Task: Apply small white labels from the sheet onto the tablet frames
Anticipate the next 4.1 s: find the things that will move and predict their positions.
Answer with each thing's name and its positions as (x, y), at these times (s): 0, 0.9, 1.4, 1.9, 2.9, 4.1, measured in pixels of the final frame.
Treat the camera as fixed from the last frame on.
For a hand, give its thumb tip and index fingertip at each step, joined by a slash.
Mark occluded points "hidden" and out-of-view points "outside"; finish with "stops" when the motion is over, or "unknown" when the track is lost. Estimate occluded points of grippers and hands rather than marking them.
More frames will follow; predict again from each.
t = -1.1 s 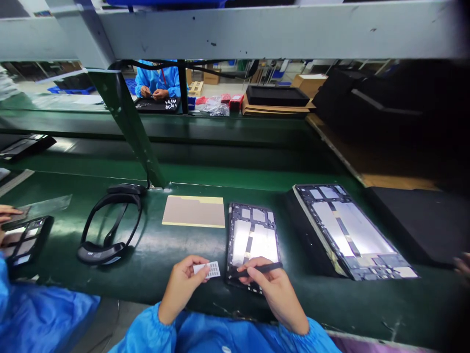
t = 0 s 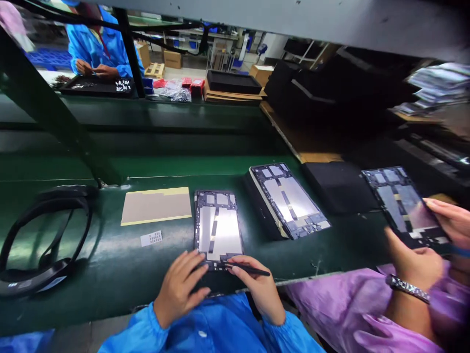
black tweezers: (250, 270) (249, 289) (247, 290) (247, 290) (246, 289) (176, 189)
left hand: (231, 275)/(234, 257) (248, 283)/(248, 267) (247, 283)/(249, 267) (248, 283)/(249, 266) (251, 282)/(250, 265) (216, 212)/(205, 198)
right hand: (264, 259)/(263, 254) (265, 272)/(261, 268) (262, 273)/(258, 268) (262, 272)/(258, 268) (262, 272)/(257, 267) (195, 182)/(202, 177)

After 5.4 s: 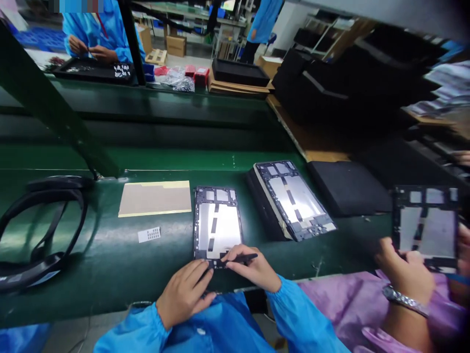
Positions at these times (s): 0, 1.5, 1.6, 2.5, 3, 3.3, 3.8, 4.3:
black tweezers: (240, 259) (241, 267) (244, 261) (173, 183) (187, 174) (244, 235) (249, 260) (248, 260)
left hand: (241, 283)/(243, 265) (240, 281)/(243, 264) (240, 281)/(244, 263) (211, 208)/(199, 193) (208, 206)/(198, 192) (231, 239)/(229, 221) (250, 278)/(250, 266) (250, 278)/(250, 267)
right hand: (257, 256)/(259, 254) (258, 262)/(257, 263) (262, 258)/(261, 258) (194, 175)/(201, 171) (204, 169)/(209, 168) (263, 232)/(264, 229) (269, 260)/(269, 259) (268, 261)/(268, 260)

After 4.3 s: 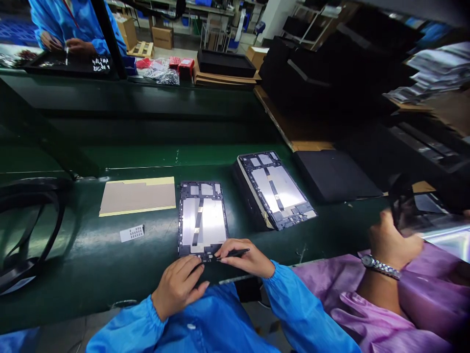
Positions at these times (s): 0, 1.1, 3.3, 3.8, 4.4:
black tweezers: (232, 254) (230, 226) (263, 209) (239, 238) (146, 234)
black and silver tablet frame: (203, 221) (201, 223) (147, 145) stops
black and silver tablet frame: (276, 188) (276, 188) (229, 207) (203, 239) (203, 239)
left hand: (234, 271)/(235, 261) (206, 227)/(211, 211) (232, 206)/(226, 191) (199, 255)/(204, 242) (157, 244)/(161, 247)
right hand: (251, 254)/(251, 253) (253, 217)/(250, 222) (289, 202)/(282, 195) (257, 215)/(250, 222) (160, 223)/(162, 221)

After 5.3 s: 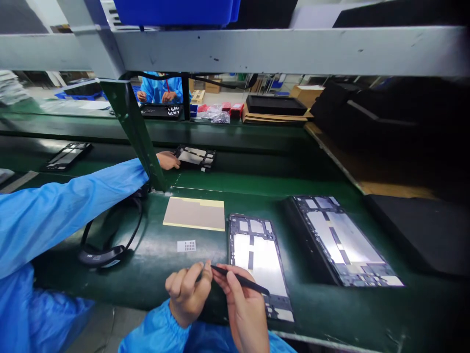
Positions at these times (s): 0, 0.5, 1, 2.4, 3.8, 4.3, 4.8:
black tweezers: (241, 280) (236, 276) (291, 310) (283, 307) (211, 194) (272, 258) (286, 306)
left hand: (235, 256)/(241, 259) (235, 255)/(238, 258) (284, 301)/(284, 286) (284, 309)/(291, 307) (234, 221)/(239, 211) (247, 236)/(249, 223) (275, 301)/(278, 273)
right hand: (258, 263)/(252, 260) (252, 261)/(248, 254) (321, 305)/(313, 296) (305, 305)/(299, 302) (228, 189)/(234, 186) (289, 249)/(291, 250) (306, 302)/(304, 300)

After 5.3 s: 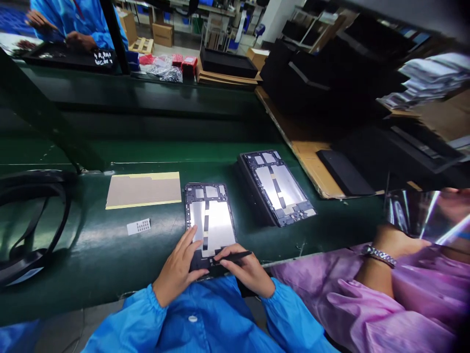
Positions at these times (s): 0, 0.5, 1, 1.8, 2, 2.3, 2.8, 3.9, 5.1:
black tweezers: (234, 257) (230, 256) (232, 262) (163, 174) (159, 176) (158, 177) (165, 170) (242, 255) (244, 258)
left hand: (234, 260)/(234, 235) (234, 261)/(233, 235) (234, 260)/(235, 246) (189, 200)/(192, 189) (184, 193)/(187, 182) (185, 195)/(188, 183) (183, 193)/(186, 182) (243, 263)/(243, 259) (245, 275)/(247, 264)
right hand: (252, 254)/(250, 251) (249, 254)/(246, 253) (250, 259)/(247, 257) (185, 164)/(193, 163) (180, 164)/(188, 162) (180, 167)/(187, 164) (185, 160)/(192, 159) (262, 256)/(259, 253) (263, 259)/(260, 257)

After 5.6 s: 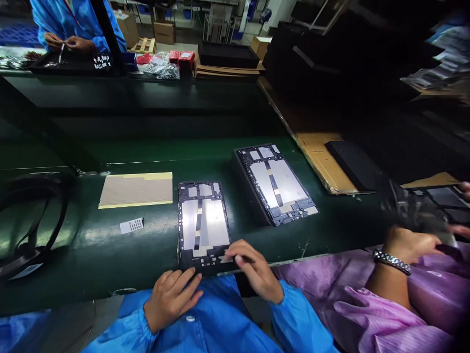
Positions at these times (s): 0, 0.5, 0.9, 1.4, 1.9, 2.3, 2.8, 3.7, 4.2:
black tweezers: (242, 258) (232, 274) (236, 273) (235, 271) (235, 271) (234, 280) (272, 253) hidden hidden
black and silver tablet frame: (204, 225) (204, 225) (204, 225) (204, 225) (204, 225) (204, 225) (204, 225) (173, 125) (169, 122)
black and silver tablet frame: (278, 182) (278, 182) (278, 182) (278, 182) (278, 182) (278, 182) (278, 182) (278, 182) (264, 169)
left hand: (230, 277)/(233, 266) (219, 266)/(229, 260) (220, 267)/(229, 260) (221, 266)/(229, 260) (221, 267)/(230, 260) (222, 267)/(230, 260) (206, 246)/(205, 229) (203, 112)/(200, 110) (261, 153)/(257, 146)
right hand: (266, 249)/(255, 251) (252, 267)/(242, 262) (254, 261)/(247, 262) (254, 260)/(246, 263) (253, 259)/(247, 263) (252, 267)/(243, 266) (290, 235)/(276, 231) unknown

